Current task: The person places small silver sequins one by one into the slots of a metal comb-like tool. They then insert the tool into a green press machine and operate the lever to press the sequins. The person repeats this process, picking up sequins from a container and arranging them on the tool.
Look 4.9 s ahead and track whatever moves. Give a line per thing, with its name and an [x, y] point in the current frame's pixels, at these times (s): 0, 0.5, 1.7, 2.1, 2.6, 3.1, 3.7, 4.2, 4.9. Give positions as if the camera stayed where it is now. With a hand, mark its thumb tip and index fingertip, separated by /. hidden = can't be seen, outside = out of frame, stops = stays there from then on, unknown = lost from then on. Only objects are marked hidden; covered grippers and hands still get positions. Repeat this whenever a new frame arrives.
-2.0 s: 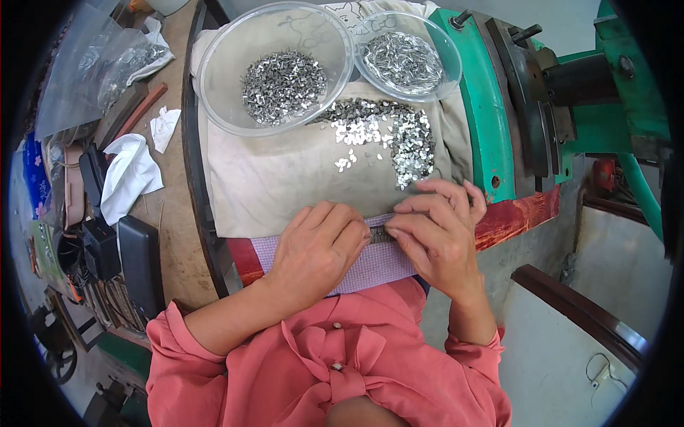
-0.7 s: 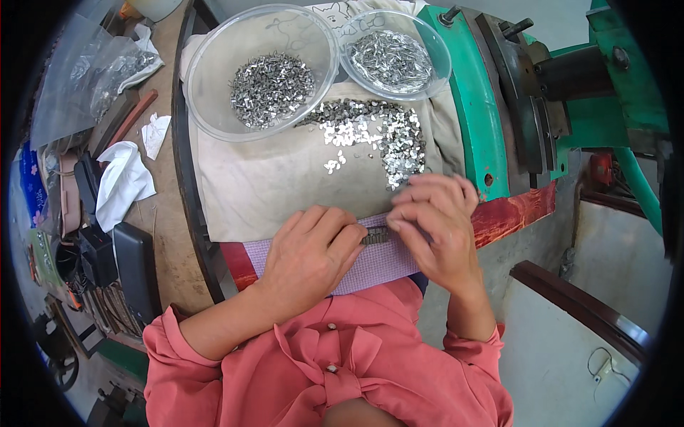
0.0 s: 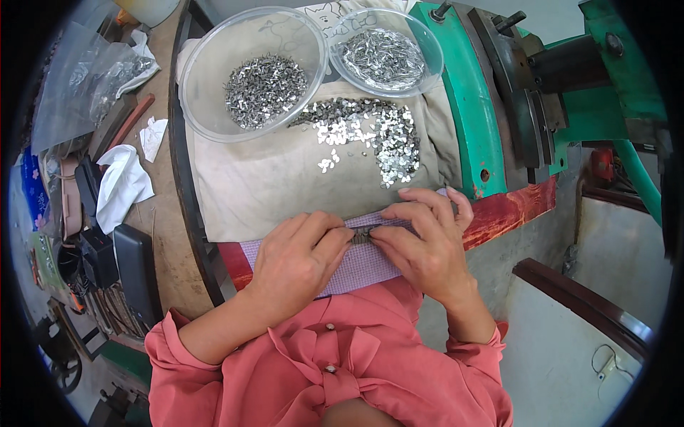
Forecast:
slotted metal comb-like tool: [361, 235] [369, 234] [365, 235] [368, 234] [377, 233] [368, 235] [357, 236] [345, 237] [349, 235]
left hand: [342, 248]/[346, 235] [350, 245]/[350, 238] [350, 256]/[355, 227] [357, 252]/[360, 231] [365, 240]/[363, 233] [357, 250]/[358, 232] [339, 253]/[338, 233] [331, 253]/[333, 235] [321, 262]/[340, 236]
right hand: [383, 241]/[381, 236] [372, 199]/[371, 192] [385, 238]/[386, 231] [385, 222]/[387, 217] [371, 192]/[373, 186] [364, 191]/[367, 183] [384, 239]/[387, 234] [370, 244]/[364, 238] [376, 247]/[367, 237]

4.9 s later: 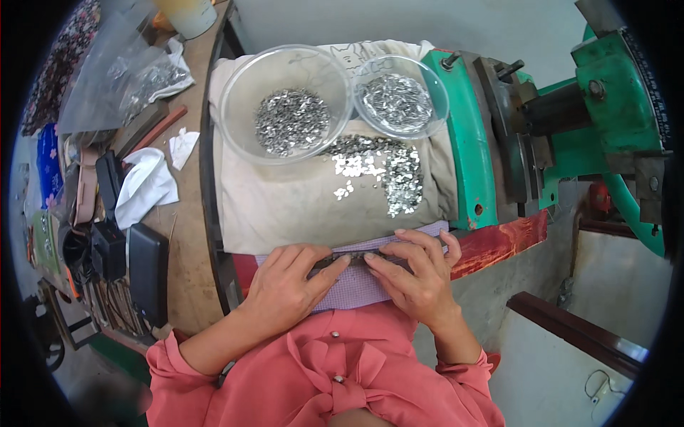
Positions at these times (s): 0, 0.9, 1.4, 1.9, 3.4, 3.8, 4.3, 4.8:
slotted metal comb-like tool: [354, 258] [337, 260] [334, 259] [323, 259] [341, 240] stops
flat dark metal strip: [391, 259] [374, 254] [374, 260] [443, 236] stops
left hand: [326, 281]/[347, 258] [319, 273]/[328, 254] [324, 269]/[326, 255] [314, 270]/[314, 260] [307, 259]/[308, 240] [309, 259]/[310, 231] [323, 257]/[315, 232] [321, 258]/[313, 234]
right hand: [377, 270]/[371, 260] [363, 266]/[359, 259] [362, 269]/[355, 260] [350, 269]/[340, 261] [381, 251]/[381, 235] stops

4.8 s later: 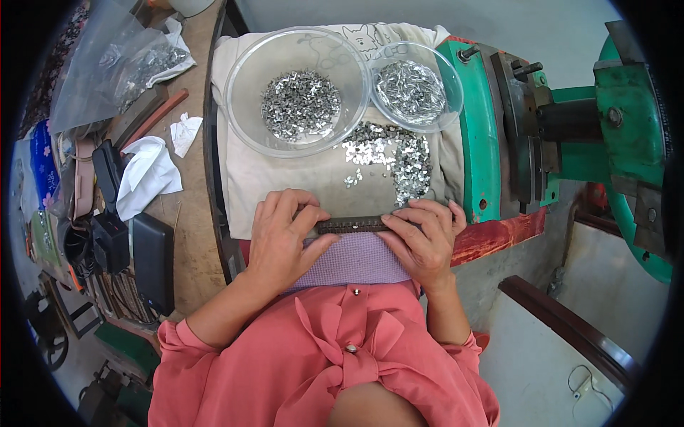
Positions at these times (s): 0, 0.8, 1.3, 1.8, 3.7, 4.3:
small silver metal piece: hidden hidden hidden hidden [408, 85] [427, 72]
left hand: [327, 241]/[320, 218] [324, 244]/[319, 224] [323, 243]/[321, 223] [325, 242]/[322, 222] [371, 138]/[372, 118] [422, 79]/[420, 69]
right hand: [382, 234]/[387, 218] [383, 239]/[393, 223] [377, 247]/[392, 217] [355, 234]/[361, 208] [408, 90]/[407, 88] [435, 69]/[427, 71]

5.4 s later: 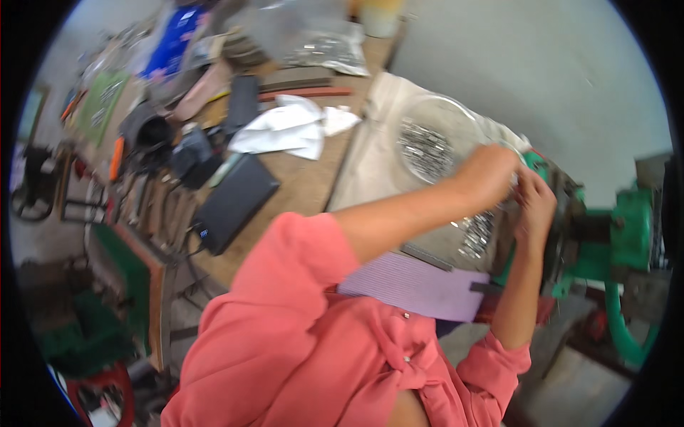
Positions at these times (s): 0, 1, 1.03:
left hand: [507, 177]/[513, 173] [379, 257]/[390, 238] [377, 257]/[388, 237]
right hand: [524, 168]/[517, 166] [428, 245]/[433, 241] [426, 245]/[432, 241]

